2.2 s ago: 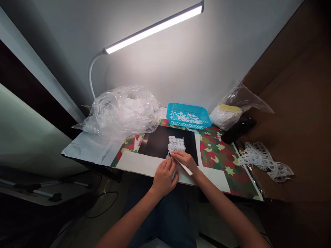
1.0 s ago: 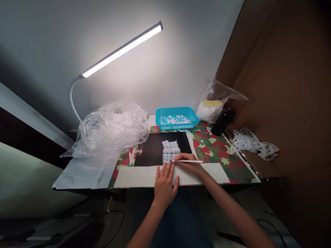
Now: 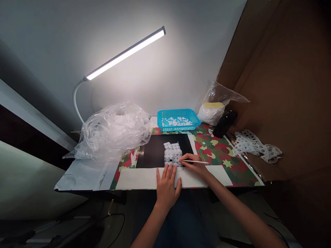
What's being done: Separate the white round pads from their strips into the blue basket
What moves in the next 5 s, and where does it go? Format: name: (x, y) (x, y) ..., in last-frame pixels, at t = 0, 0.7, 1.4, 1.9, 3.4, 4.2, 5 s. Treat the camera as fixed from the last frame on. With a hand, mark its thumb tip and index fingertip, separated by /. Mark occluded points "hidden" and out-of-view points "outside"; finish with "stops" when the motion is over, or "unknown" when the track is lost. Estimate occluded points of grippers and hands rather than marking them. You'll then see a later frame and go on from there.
thin white craft knife: (194, 162) (194, 167) (190, 166) (200, 166) (199, 171) (200, 177) (198, 168)
left hand: (179, 178)/(178, 166) (181, 176)/(179, 164) (181, 176)/(179, 166) (185, 175)/(181, 164) (186, 178)/(182, 165) stops
right hand: (180, 161)/(179, 161) (182, 164)/(180, 165) (180, 161)/(178, 162) (188, 163)/(187, 164) (188, 165)/(184, 166) (188, 172)/(184, 171) (187, 164)/(184, 166)

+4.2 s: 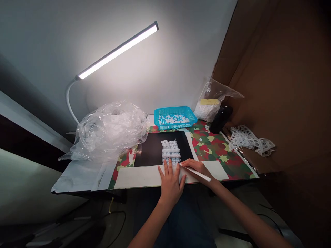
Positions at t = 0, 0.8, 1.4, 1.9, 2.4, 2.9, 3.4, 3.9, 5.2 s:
thin white craft knife: (197, 173) (194, 164) (191, 167) (191, 168) (186, 167) (191, 163) (186, 165) (186, 171) (183, 164)
right hand: (185, 168)/(181, 168) (183, 161)/(181, 162) (180, 162)/(178, 164) (181, 164)/(177, 165) (178, 161)/(174, 161) (179, 160)/(178, 161) (175, 162)/(174, 163) (175, 165)/(171, 166) (172, 162)/(170, 164)

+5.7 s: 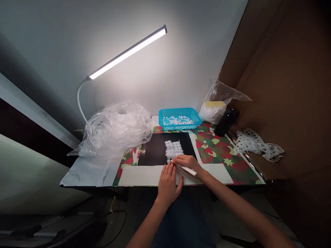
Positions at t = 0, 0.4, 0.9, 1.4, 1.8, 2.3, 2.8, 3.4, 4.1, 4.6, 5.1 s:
thin white craft knife: (186, 169) (182, 164) (191, 161) (187, 164) (187, 168) (184, 176) (183, 174) (184, 157) (183, 169) (182, 169) (188, 160)
left hand: (181, 177)/(177, 165) (181, 177)/(177, 164) (181, 177)/(178, 164) (171, 176)/(171, 166) (172, 175)/(172, 165) (172, 176)/(172, 166) (172, 175)/(172, 164) stops
right hand: (175, 164)/(172, 164) (174, 157)/(171, 158) (178, 159)/(178, 161) (175, 164)/(175, 165) (176, 165)/(174, 168) (174, 168)/(170, 168) (173, 166)/(169, 166) (172, 160)/(173, 161) (173, 165)/(172, 167) (173, 165)/(168, 163) (175, 160)/(175, 161)

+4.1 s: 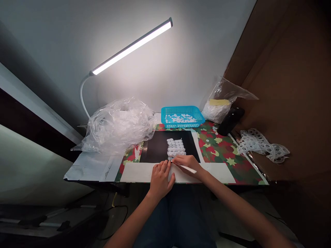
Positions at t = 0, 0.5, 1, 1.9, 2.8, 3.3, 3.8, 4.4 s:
thin white craft knife: (185, 167) (183, 168) (190, 159) (192, 164) (186, 162) (195, 161) (196, 165) (192, 168)
right hand: (174, 163)/(174, 165) (175, 163)/(170, 161) (177, 158)/(177, 159) (179, 162)/(178, 163) (177, 159)/(176, 161) (183, 161)/(182, 162) (184, 163)/(180, 164) (182, 161)/(177, 161)

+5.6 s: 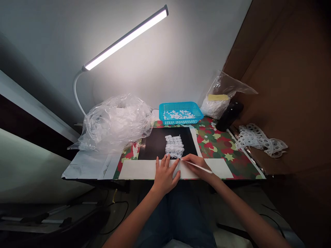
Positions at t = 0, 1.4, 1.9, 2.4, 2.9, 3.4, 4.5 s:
strip of white round pads: (174, 147) (173, 147) (172, 146) (133, 143) (144, 128) (163, 114) (154, 105)
thin white craft knife: (198, 166) (205, 136) (208, 137) (211, 138) hidden hidden hidden
blue plastic basket: (180, 114) (180, 114) (180, 114) (176, 125) (172, 136) stops
left hand: (179, 171)/(179, 159) (167, 155)/(167, 156) (165, 150)/(164, 153) (126, 128)/(126, 131) (142, 98)/(136, 112) (164, 92)/(162, 107) (153, 90)/(156, 100)
right hand: (186, 161)/(182, 162) (209, 142)/(210, 148) (184, 124)/(185, 120) unknown

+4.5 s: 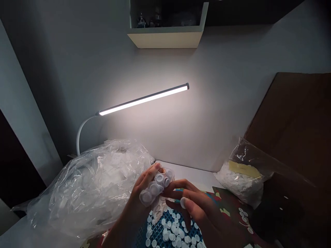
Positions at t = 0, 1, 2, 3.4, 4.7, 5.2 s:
strip of white round pads: (157, 189) (166, 207) (158, 204) (163, 212) (160, 199) (156, 197)
left hand: (161, 164)/(163, 176) (175, 189)/(175, 195) (165, 172)/(164, 176) (172, 173)/(171, 177) (167, 164)/(165, 171) (166, 166)/(163, 172)
right hand: (185, 194)/(179, 223) (177, 188)/(177, 209) (183, 190)/(182, 214) (170, 193)/(168, 189) (169, 205)/(167, 210) (169, 200)/(171, 201)

